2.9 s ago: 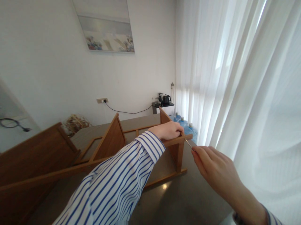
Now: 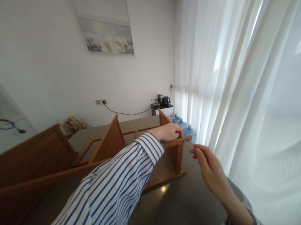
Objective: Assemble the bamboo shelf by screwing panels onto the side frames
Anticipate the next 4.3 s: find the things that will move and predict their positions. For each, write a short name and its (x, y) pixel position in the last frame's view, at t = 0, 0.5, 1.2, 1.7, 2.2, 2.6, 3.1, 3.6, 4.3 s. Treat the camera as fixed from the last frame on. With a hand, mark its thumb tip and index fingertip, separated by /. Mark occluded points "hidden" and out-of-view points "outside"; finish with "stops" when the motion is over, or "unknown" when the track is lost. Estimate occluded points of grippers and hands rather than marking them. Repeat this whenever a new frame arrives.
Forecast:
metal hex key: (188, 146) (188, 145) (187, 145) (189, 146) (188, 147) (188, 174) (189, 182) (190, 190) (190, 190)
right hand: (197, 151)/(193, 147) (197, 157)/(190, 152) (192, 151)/(190, 148) (192, 149)/(191, 147) (193, 151)/(190, 149) (190, 181)/(185, 180) (192, 193)/(188, 197) (175, 159)/(180, 161) (177, 156)/(178, 159)

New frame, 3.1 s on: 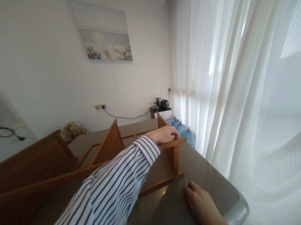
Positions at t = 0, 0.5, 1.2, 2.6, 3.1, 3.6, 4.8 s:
bamboo shelf assembly: (104, 156) (105, 156) (105, 155) (105, 171) (104, 171) (103, 169) (105, 164)
small metal screw: hidden hidden hidden hidden hidden (145, 193) (175, 175)
left hand: (173, 137)/(178, 141) (173, 138)/(178, 141) (173, 137)/(179, 139) (131, 222)/(131, 223) (129, 220)/(130, 222) (147, 194)/(147, 197) (176, 172)/(175, 175)
right hand: (190, 194)/(186, 198) (172, 161)/(177, 162) (174, 158)/(175, 161) (174, 159)/(179, 161) (174, 159)/(179, 162) (174, 159)/(178, 162) (177, 180)/(175, 176)

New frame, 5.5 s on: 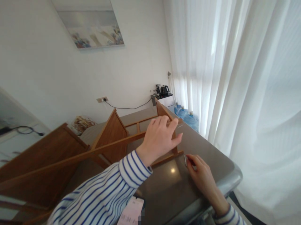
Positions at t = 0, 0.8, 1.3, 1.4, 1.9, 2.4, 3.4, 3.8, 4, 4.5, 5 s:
bamboo shelf assembly: (109, 144) (108, 140) (90, 128) (87, 127) (77, 138) (77, 140) (78, 136) (76, 136) (77, 136) (75, 136) (74, 136)
left hand: (181, 135)/(176, 122) (174, 121)/(169, 120) (163, 105)/(159, 106) (162, 104)/(157, 105) (166, 108)/(160, 110) (169, 111)/(163, 114) (170, 110)/(164, 109) (170, 111)/(165, 109) (170, 111)/(164, 111) (168, 112)/(162, 113) (169, 111)/(162, 109)
right hand: (189, 162)/(185, 158) (192, 167)/(188, 166) (190, 169)/(187, 167) (189, 169)/(187, 167) (187, 151)/(185, 152) (178, 149)/(178, 150) (177, 153)/(176, 151) (176, 155)/(176, 153) (176, 155)/(176, 155) (176, 157)/(176, 157) (175, 158)/(176, 157)

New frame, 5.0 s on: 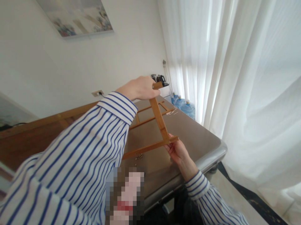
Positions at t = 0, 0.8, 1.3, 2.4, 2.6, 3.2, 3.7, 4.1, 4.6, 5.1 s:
bamboo shelf assembly: (75, 119) (76, 117) (77, 118) (89, 129) (89, 128) (88, 127) (89, 122) stops
left hand: (159, 93)/(154, 93) (159, 93)/(155, 94) (161, 95)/(155, 97) (158, 93)/(152, 97) (157, 97)/(153, 100) (160, 111)/(142, 93) (157, 105)/(138, 87) (156, 104)/(137, 84) stops
right hand: (169, 136)/(169, 136) (169, 136)/(170, 135) (169, 135)/(169, 136) (167, 135)/(168, 136) (167, 135)/(168, 135) (165, 133)/(167, 133) (164, 130)/(165, 129) (163, 129)/(164, 128) (167, 131)/(168, 131) (171, 138)/(170, 134)

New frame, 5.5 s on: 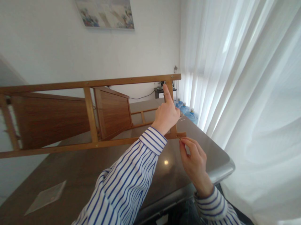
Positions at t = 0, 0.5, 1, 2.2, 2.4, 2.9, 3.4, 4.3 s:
right hand: (183, 144)/(179, 141) (182, 144)/(177, 140) (180, 143)/(175, 138) (180, 141)/(178, 138) (180, 140)/(177, 139) (179, 140)/(177, 139) (192, 149)/(192, 150) (191, 155)/(188, 156)

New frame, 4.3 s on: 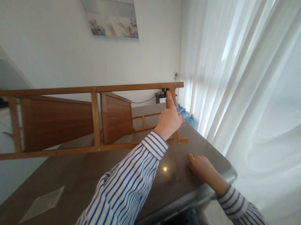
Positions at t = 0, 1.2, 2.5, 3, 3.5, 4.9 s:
right hand: (192, 161)/(190, 163) (192, 158)/(186, 157) (181, 155)/(181, 150) (179, 149)/(182, 153) (182, 151)/(179, 150) (179, 153)/(180, 151)

